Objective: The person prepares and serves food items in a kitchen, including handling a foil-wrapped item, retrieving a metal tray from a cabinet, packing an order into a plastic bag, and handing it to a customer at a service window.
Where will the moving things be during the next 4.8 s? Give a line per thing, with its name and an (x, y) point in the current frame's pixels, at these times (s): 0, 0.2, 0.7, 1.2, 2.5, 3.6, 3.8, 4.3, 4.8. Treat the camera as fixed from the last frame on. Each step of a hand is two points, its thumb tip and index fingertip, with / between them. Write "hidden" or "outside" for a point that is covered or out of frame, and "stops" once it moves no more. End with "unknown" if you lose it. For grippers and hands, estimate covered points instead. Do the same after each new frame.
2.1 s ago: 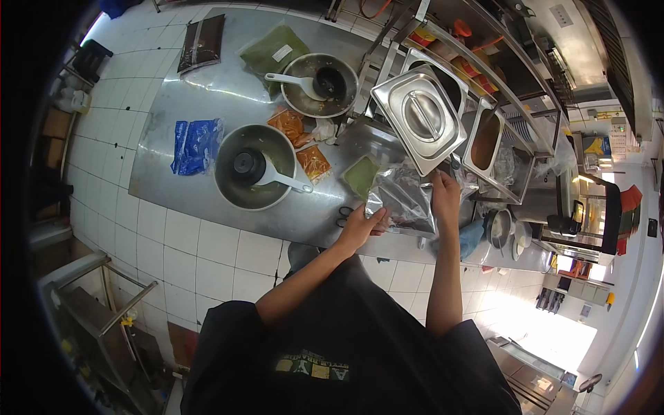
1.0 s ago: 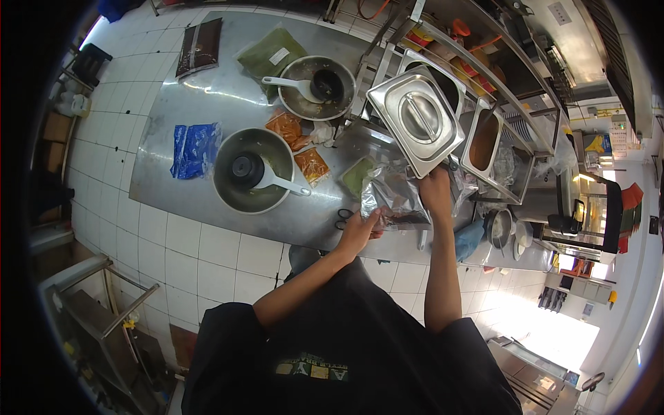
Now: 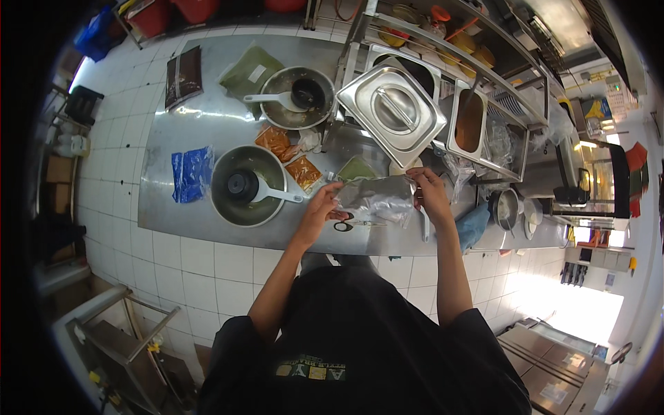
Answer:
silver foil pouch: (376, 197) (368, 185) (376, 172) (371, 172) (368, 176) (376, 170) (377, 171) (382, 171) (383, 172)
left hand: (339, 197)/(342, 184) (342, 195)/(343, 176) (336, 167)/(344, 161) (328, 164)/(332, 163) (325, 169)/(331, 164) (338, 171)/(338, 166) (346, 170)/(341, 154) stops
right hand: (420, 174)/(412, 174) (415, 175)/(408, 176) (416, 180)/(409, 184) (405, 185)/(408, 175) (401, 191)/(405, 180) (402, 188)/(402, 185) (405, 189)/(403, 186) (405, 194)/(401, 189) (405, 195)/(402, 191)

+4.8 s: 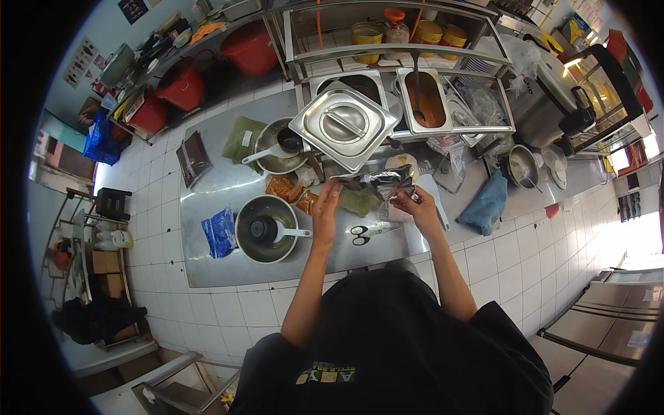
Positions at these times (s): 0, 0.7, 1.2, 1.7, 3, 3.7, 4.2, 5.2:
silver foil pouch: (376, 181) (372, 184) (366, 186) (361, 179) (357, 179) (353, 175) (347, 180) (345, 190)
left hand: (336, 192)/(333, 181) (345, 194)/(341, 182) (344, 193)/(343, 188) (338, 189)/(338, 186) (337, 189)/(340, 185) (336, 188)/(340, 184) (334, 193)/(334, 186) (328, 204)/(326, 200)
right hand: (404, 194)/(401, 191) (401, 193)/(399, 189) (390, 205)/(390, 190) (384, 193)/(386, 180) (387, 190)/(387, 189) (375, 184)/(373, 173) (372, 187)/(369, 181) (370, 193)/(370, 184)

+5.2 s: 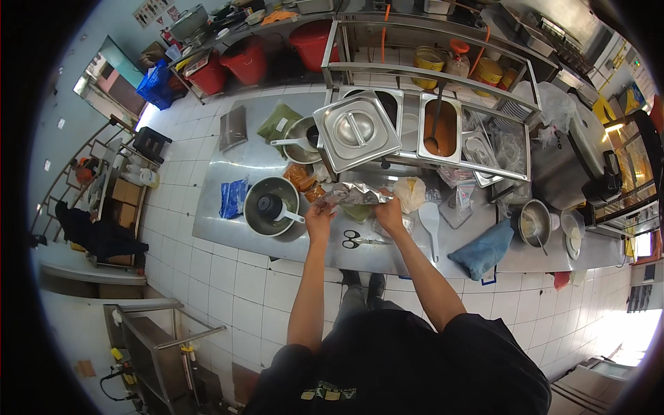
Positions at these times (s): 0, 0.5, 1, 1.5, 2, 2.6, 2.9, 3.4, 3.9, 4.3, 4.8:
silver foil pouch: (353, 194) (354, 191) (364, 235) (368, 241) (229, 194) (237, 165) (234, 167) (227, 166) stops
left hand: (332, 202)/(332, 198) (334, 200)/(333, 196) (340, 224)/(342, 219) (327, 245)/(331, 232) (203, 204)/(204, 203) (223, 177)/(223, 177) (222, 182)/(223, 187) (328, 222)/(328, 190) (350, 223)/(368, 192) (355, 224)/(368, 192) (356, 228)/(366, 192)
right hand: (373, 203)/(376, 195) (376, 199)/(381, 192) (393, 221)/(389, 206) (398, 223)/(396, 215) (330, 213)/(342, 197) (350, 220)/(375, 185) (353, 212)/(373, 188) (458, 224)/(460, 223) (455, 225)/(458, 223) (453, 228)/(456, 224) (451, 230)/(456, 226)

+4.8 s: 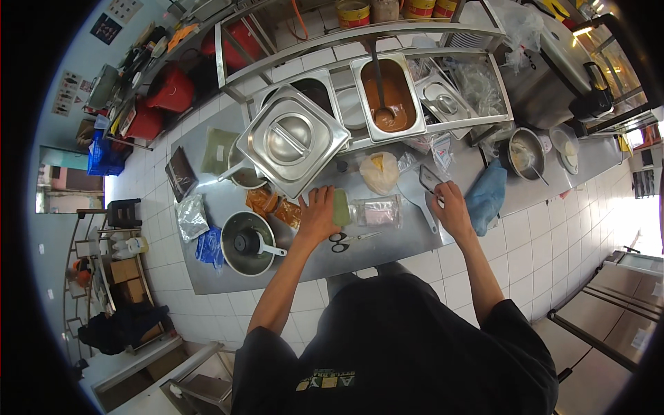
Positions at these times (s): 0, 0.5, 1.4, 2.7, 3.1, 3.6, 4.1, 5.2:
small tub of green sauce: (335, 207) (326, 205) (330, 213) hidden (456, 162) hidden hidden hidden
clear plastic tub lid: (433, 183) (351, 206) (331, 210) hidden (454, 158) hidden hidden hidden
left hand: (340, 227)/(334, 188) (335, 214)/(330, 202) (318, 213)/(314, 204) (301, 400)/(354, 380) outside/(424, 405) outside/(176, 404) outside outside
right hand: (439, 197)/(443, 191) (379, 205)/(375, 202) (346, 214)/(343, 203) (480, 156)/(490, 152) (439, 182)/(444, 172) (311, 237)/(309, 226) (228, 350)/(227, 348) outside

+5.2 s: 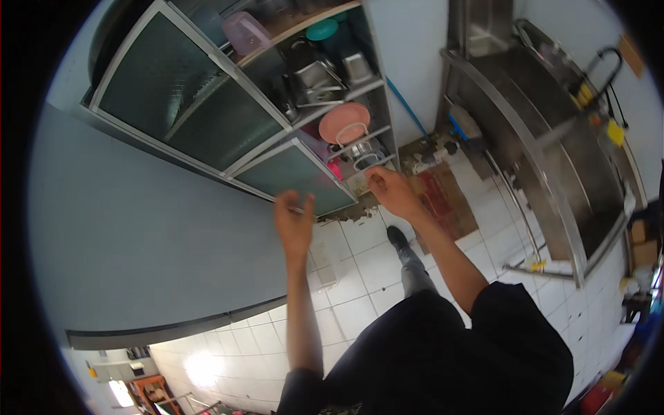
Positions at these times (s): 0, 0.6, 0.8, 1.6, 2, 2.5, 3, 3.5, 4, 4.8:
frosted glass cabinet door: (187, 93) (185, 114) (158, 188) (127, 203) (127, 203) (127, 203) (127, 203) (127, 203) (127, 203) hidden
rectangular steel tray: hidden (240, 135) (240, 135) (240, 135) (239, 132) (241, 122) (240, 134) (250, 151) (254, 243) (378, 401)
stack of wire racks and trays: hidden (242, 124) (242, 124) (242, 124) (240, 121) (239, 115) (238, 125) (236, 135) (279, 118) hidden
left hand: (314, 197)/(296, 194) (260, 128)/(237, 133) (248, 201)/(232, 210) (252, 124)/(250, 128) (254, 121)/(255, 124) (264, 114)/(257, 114) (270, 131)/(262, 127) (289, 181)/(282, 170) (304, 266)/(292, 257) (391, 380)/(387, 381)
right hand: (375, 181)/(373, 175) (297, 132)/(290, 124) (281, 109)/(281, 110) (272, 92)/(278, 94) (271, 87)/(274, 89) (277, 66)/(271, 75) (246, 74)/(242, 75) (297, 59)/(291, 63) (307, 88)/(310, 81) (332, 360)/(349, 355)

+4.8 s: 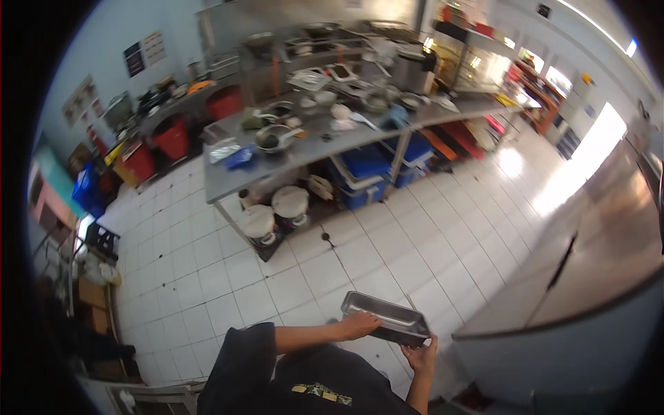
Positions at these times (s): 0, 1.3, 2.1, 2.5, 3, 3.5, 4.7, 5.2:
rectangular steel tray: (386, 319) (253, 180) (269, 114) (310, 103) hidden hidden hidden hidden
small orange sauce packet: hidden (307, 144) (245, 168) (245, 168) hidden hidden hidden hidden
left hand: (374, 327)/(377, 324) (227, 201)/(224, 206) (213, 170)/(206, 174) (333, 248)/(325, 256) (450, 176)/(445, 178) (502, 167)/(498, 169) (577, 91)/(578, 90) (566, 83)/(568, 83)
right hand: (435, 333)/(418, 333) (310, 146)/(314, 148) (279, 159)/(277, 159) (391, 128)/(388, 128) (525, 237)/(527, 241) (532, 198)/(531, 200) (561, 136)/(560, 138) (558, 148)/(559, 149)

